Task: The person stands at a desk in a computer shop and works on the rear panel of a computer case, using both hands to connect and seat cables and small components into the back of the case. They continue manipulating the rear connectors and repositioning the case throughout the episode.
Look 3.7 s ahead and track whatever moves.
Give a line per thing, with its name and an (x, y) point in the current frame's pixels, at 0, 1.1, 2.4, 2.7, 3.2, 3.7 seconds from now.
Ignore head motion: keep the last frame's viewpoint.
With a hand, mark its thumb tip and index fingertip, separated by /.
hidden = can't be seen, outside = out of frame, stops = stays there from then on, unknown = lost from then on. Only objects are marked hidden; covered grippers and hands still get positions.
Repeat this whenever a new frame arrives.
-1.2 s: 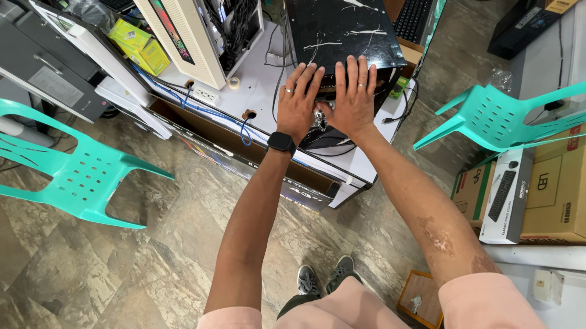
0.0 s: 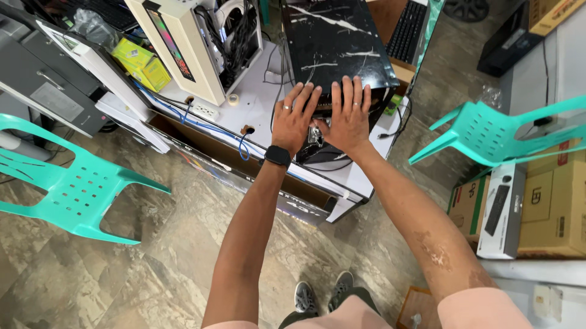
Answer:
black marble-patterned computer case: (337, 66) (350, 70) (352, 82) stops
left hand: (315, 120)/(318, 86) (315, 107)/(323, 77) (317, 119)/(323, 80) stops
right hand: (316, 118)/(336, 83) (359, 114)/(351, 79) (375, 107)/(372, 75) (373, 107)/(375, 75) stops

